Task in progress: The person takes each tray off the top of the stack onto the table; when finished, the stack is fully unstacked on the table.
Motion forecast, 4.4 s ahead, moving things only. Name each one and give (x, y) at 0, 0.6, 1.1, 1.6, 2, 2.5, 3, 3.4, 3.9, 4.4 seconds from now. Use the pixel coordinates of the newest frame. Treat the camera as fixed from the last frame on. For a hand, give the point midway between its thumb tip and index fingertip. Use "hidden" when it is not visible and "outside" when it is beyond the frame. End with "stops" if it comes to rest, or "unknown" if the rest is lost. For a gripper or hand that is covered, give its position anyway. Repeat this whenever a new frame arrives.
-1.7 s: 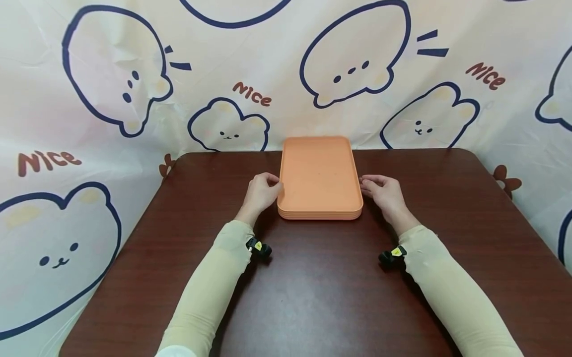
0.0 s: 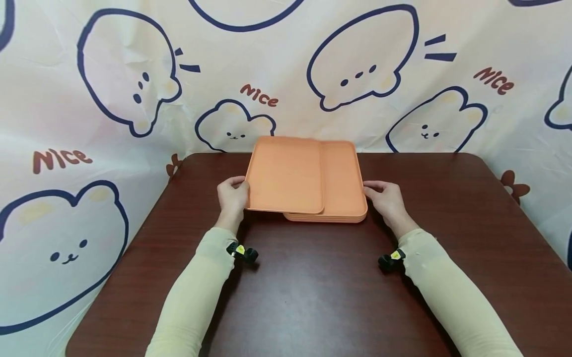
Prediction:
orange tray: (285, 175) (256, 173) (233, 173) (222, 180) stops
orange tray: (336, 178) (336, 178) (336, 178) (336, 178) (336, 178) (336, 178) (336, 178) (336, 178) (336, 178) (323, 178)
left hand: (241, 180) (210, 179) (187, 181) (177, 186) (178, 188) (179, 191) (182, 180) (220, 175) (266, 182) (281, 187)

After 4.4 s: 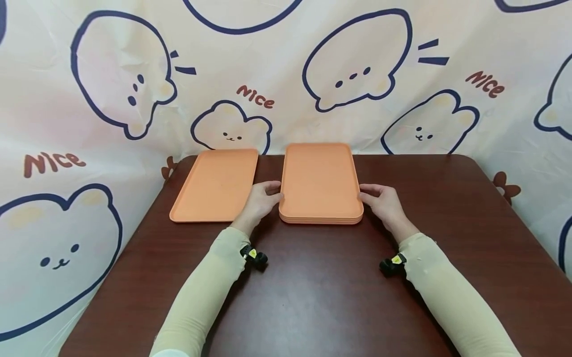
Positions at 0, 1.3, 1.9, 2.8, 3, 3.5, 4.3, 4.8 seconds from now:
orange tray: (320, 180) (291, 180) (285, 180) (287, 178) (287, 178) (300, 178) (339, 175) (367, 178)
left hand: (277, 188) (247, 188) stops
right hand: (353, 190) (322, 191) (315, 191) (317, 185) (318, 183) (330, 179) (372, 179) (402, 183)

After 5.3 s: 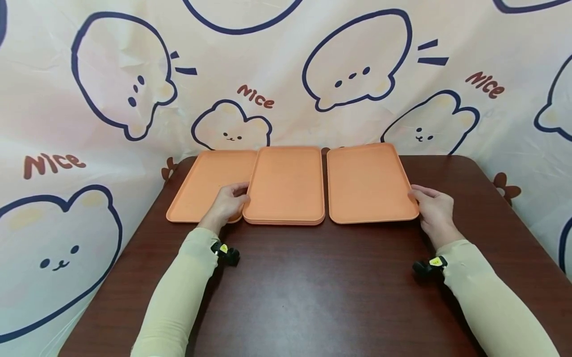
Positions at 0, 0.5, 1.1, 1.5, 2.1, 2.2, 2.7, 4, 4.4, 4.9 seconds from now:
right hand: (403, 188) (398, 193) (397, 196) (399, 186) (365, 182) (358, 182) (331, 184) (316, 182) (318, 178) (326, 176)

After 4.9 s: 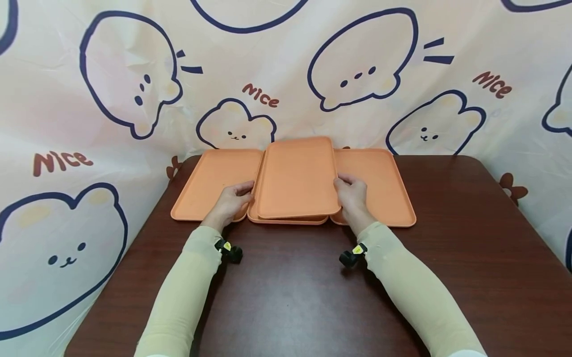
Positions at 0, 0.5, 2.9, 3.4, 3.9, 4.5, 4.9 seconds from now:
orange tray: (299, 178) (324, 176) (453, 187) (447, 189) stops
right hand: (330, 175) (358, 175) (495, 189) (490, 197) (494, 189) (442, 175) (407, 173)

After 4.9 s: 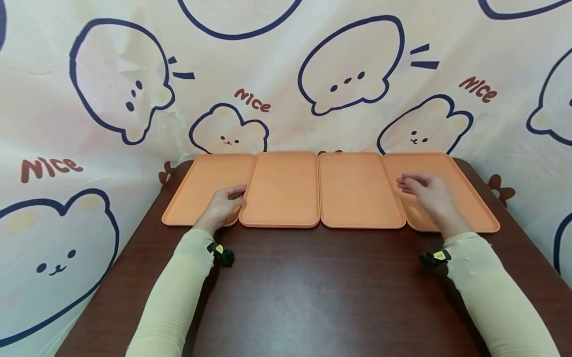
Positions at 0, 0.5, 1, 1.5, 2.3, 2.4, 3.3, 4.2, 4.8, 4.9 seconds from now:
orange tray: (282, 187) (282, 187) (282, 187) (282, 187) (282, 187) (282, 187) (282, 186) (306, 193) (316, 205) (317, 210)
right hand: (397, 175) (360, 176) (334, 181) (319, 187) (311, 184) (310, 184) (312, 176) (328, 164) (330, 166) (329, 170)

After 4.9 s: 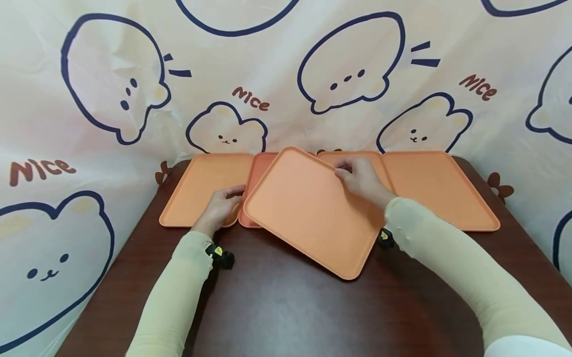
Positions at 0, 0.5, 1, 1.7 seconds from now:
orange tray: (317, 210) (324, 236) (330, 261) (331, 273)
right hand: (329, 170) (325, 189) (319, 211) (317, 224)

